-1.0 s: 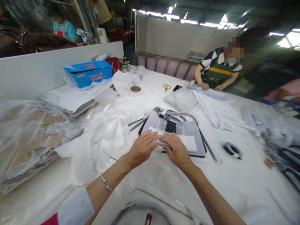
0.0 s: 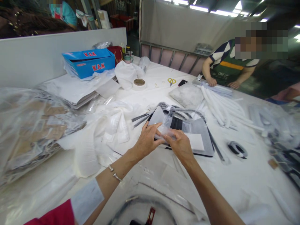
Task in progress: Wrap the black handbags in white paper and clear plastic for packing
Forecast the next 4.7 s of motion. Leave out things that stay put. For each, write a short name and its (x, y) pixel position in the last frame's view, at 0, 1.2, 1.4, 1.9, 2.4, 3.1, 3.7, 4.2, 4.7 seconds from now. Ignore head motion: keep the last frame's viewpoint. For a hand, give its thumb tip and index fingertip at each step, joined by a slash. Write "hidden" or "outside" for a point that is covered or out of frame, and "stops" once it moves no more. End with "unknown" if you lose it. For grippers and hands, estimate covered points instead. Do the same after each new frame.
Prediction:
left hand: (163, 140)/(163, 124) (161, 141)/(167, 138) (161, 141)/(166, 138) (160, 140)/(166, 137) (161, 140)/(166, 136) (159, 139)/(166, 135) (161, 142)/(167, 129) outside outside
right hand: (165, 134)/(165, 134) (166, 131)/(168, 133) (166, 128)/(170, 130) (168, 125)/(170, 128) (175, 118)/(172, 121) (169, 122)/(169, 116) (216, 164)/(212, 148) unknown

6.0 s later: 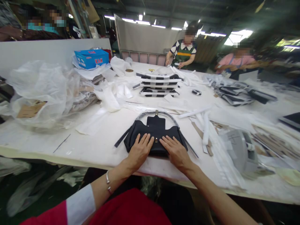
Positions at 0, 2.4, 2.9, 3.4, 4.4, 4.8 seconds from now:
white wrapping paper sheet: hidden outside outside (258, 183) (147, 127) (153, 119)
right hand: (170, 150)/(159, 140) outside unknown

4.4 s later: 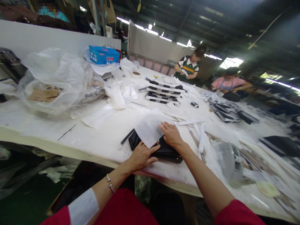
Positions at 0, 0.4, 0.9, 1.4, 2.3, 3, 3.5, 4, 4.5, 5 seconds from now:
white wrapping paper sheet: (151, 128) (159, 121) (152, 132) (156, 132) (160, 131) (160, 134) stops
left hand: (157, 160)/(160, 146) (156, 154)/(161, 147) (155, 155)/(158, 149) (155, 154)/(157, 150) (158, 150)/(164, 146) (154, 147)/(158, 144) (154, 147)/(158, 145) (157, 151)/(160, 145) (158, 154)/(160, 148) (158, 153)/(160, 148)
right hand: (166, 135)/(158, 127) (165, 126)/(163, 128) (160, 148)/(157, 144) (159, 147)/(158, 143) (158, 156)/(159, 148) (161, 146)/(158, 145) (160, 143)/(159, 144) (160, 144)/(157, 144) (160, 146)/(158, 144) (160, 144)/(159, 147)

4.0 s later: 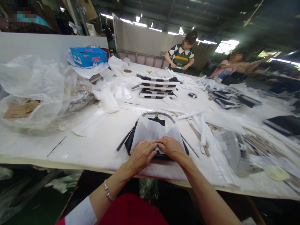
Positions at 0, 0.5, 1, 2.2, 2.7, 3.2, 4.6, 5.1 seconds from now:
left hand: (155, 152)/(159, 145) (157, 155)/(159, 148) (157, 154)/(159, 148) (157, 155)/(157, 150) (154, 154)/(158, 151) (160, 157)/(157, 149) (152, 148)/(151, 143) (157, 139)/(156, 139)
right hand: (158, 144)/(155, 144) (159, 146)/(157, 143) (159, 144)/(158, 146) (158, 146)/(157, 145) (158, 146)/(157, 148) (160, 148)/(160, 152) (155, 144)/(156, 145) (158, 143)/(156, 140)

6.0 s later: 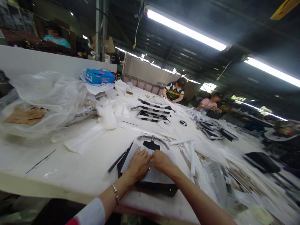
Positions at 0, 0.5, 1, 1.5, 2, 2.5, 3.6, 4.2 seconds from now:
left hand: (150, 162)/(152, 157) (149, 159)/(148, 151) (148, 155)/(146, 152) (149, 155)/(145, 152) (150, 155)/(145, 153) (150, 156)/(145, 153) (145, 156)/(151, 154) (141, 156)/(150, 152)
right hand: (155, 158)/(152, 159) (152, 160)/(151, 154) (153, 158)/(153, 154) (154, 155)/(157, 158) (155, 154)/(158, 159) (159, 153)/(164, 144) (155, 165)/(150, 162) (154, 171)/(150, 170)

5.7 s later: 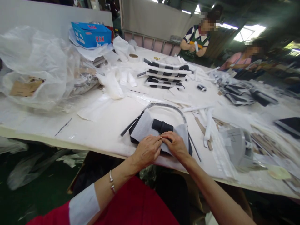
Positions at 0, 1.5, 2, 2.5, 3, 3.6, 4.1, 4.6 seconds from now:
left hand: (159, 147)/(164, 141) (159, 146)/(163, 143) (160, 146)/(162, 143) (159, 147)/(164, 138) (152, 127)/(152, 119) (153, 134)/(156, 126) (157, 143)/(167, 138) (155, 144)/(166, 139)
right hand: (163, 137)/(160, 137) (161, 135)/(162, 136) (163, 136)/(161, 137) (172, 144)/(168, 137) (173, 147)/(170, 137) (180, 145)/(177, 136) (192, 143)/(190, 135) (199, 156)/(202, 148)

